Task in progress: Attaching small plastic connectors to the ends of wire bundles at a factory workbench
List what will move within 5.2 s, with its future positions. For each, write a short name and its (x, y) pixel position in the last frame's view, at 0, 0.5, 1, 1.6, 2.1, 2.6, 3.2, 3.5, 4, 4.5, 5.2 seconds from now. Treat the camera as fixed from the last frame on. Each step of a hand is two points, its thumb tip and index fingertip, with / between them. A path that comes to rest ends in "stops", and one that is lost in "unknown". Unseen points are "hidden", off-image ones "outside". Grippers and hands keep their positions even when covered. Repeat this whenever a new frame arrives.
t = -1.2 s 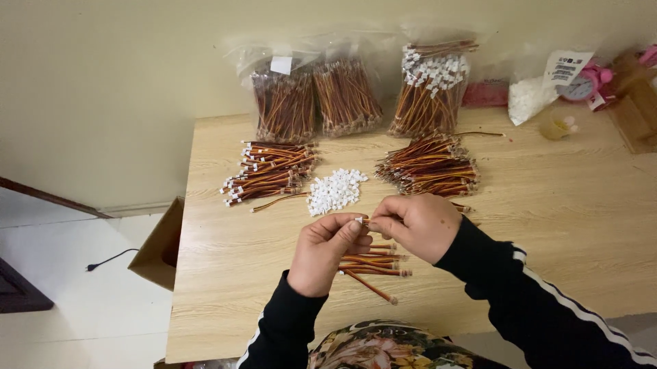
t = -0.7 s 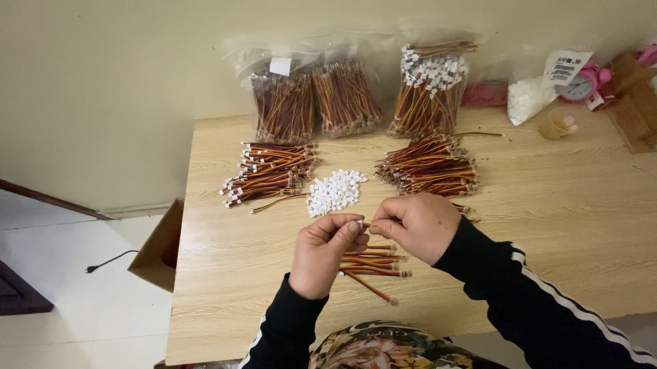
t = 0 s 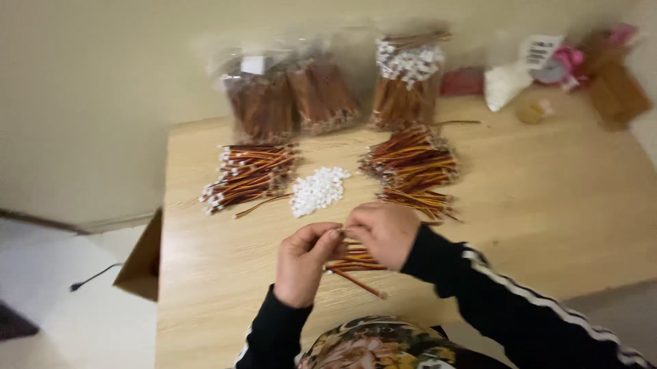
orange-red wire bundle with white connector: (344, 234) (349, 244) stops
orange-red wire bundle with bare end: hidden hidden hidden (439, 181) (398, 212) (372, 188) (371, 185) (372, 182) (370, 180) (357, 211) (353, 204)
left hand: (336, 235)/(339, 231) (332, 242)/(335, 243) (323, 256)/(317, 248) (335, 245)/(332, 231) (388, 209)/(394, 179) (371, 201)/(375, 191) (364, 194)/(371, 203) (350, 206)/(355, 212) (336, 208)/(340, 213) (350, 215)/(350, 218) (334, 208)/(345, 207)
right hand: (346, 229)/(357, 236) (356, 227)/(360, 236) (437, 210)/(438, 209) (450, 188)/(448, 182) (391, 211)/(390, 200) (379, 190)/(379, 188) (381, 169)/(383, 182) (398, 155)/(399, 164) (415, 159)/(431, 127) (360, 210)/(365, 205) (364, 199)/(370, 202)

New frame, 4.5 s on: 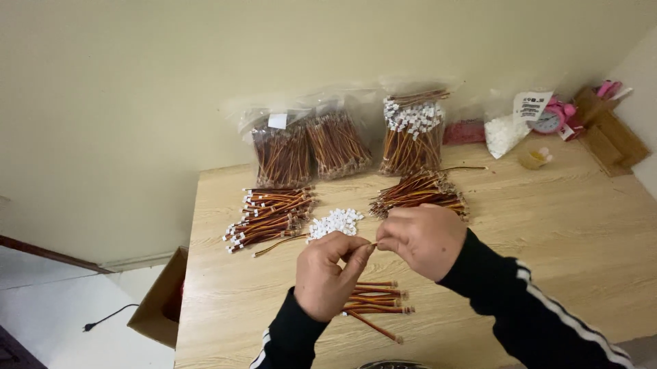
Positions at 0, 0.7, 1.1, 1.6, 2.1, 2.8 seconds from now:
orange-red wire bundle with bare end: (375, 244) (370, 238) (371, 235) (370, 256) (365, 279) (394, 255)
left hand: (369, 247)/(368, 250) (353, 241)/(363, 241) (352, 237)/(360, 241) (363, 257)/(366, 263) (357, 278)/(360, 280) (352, 250)/(350, 246)
right hand: (377, 243)/(382, 239) (380, 234)/(386, 237) (381, 231)/(389, 239) (373, 254)/(376, 261) (367, 279)/(373, 283) (394, 254)/(396, 260)

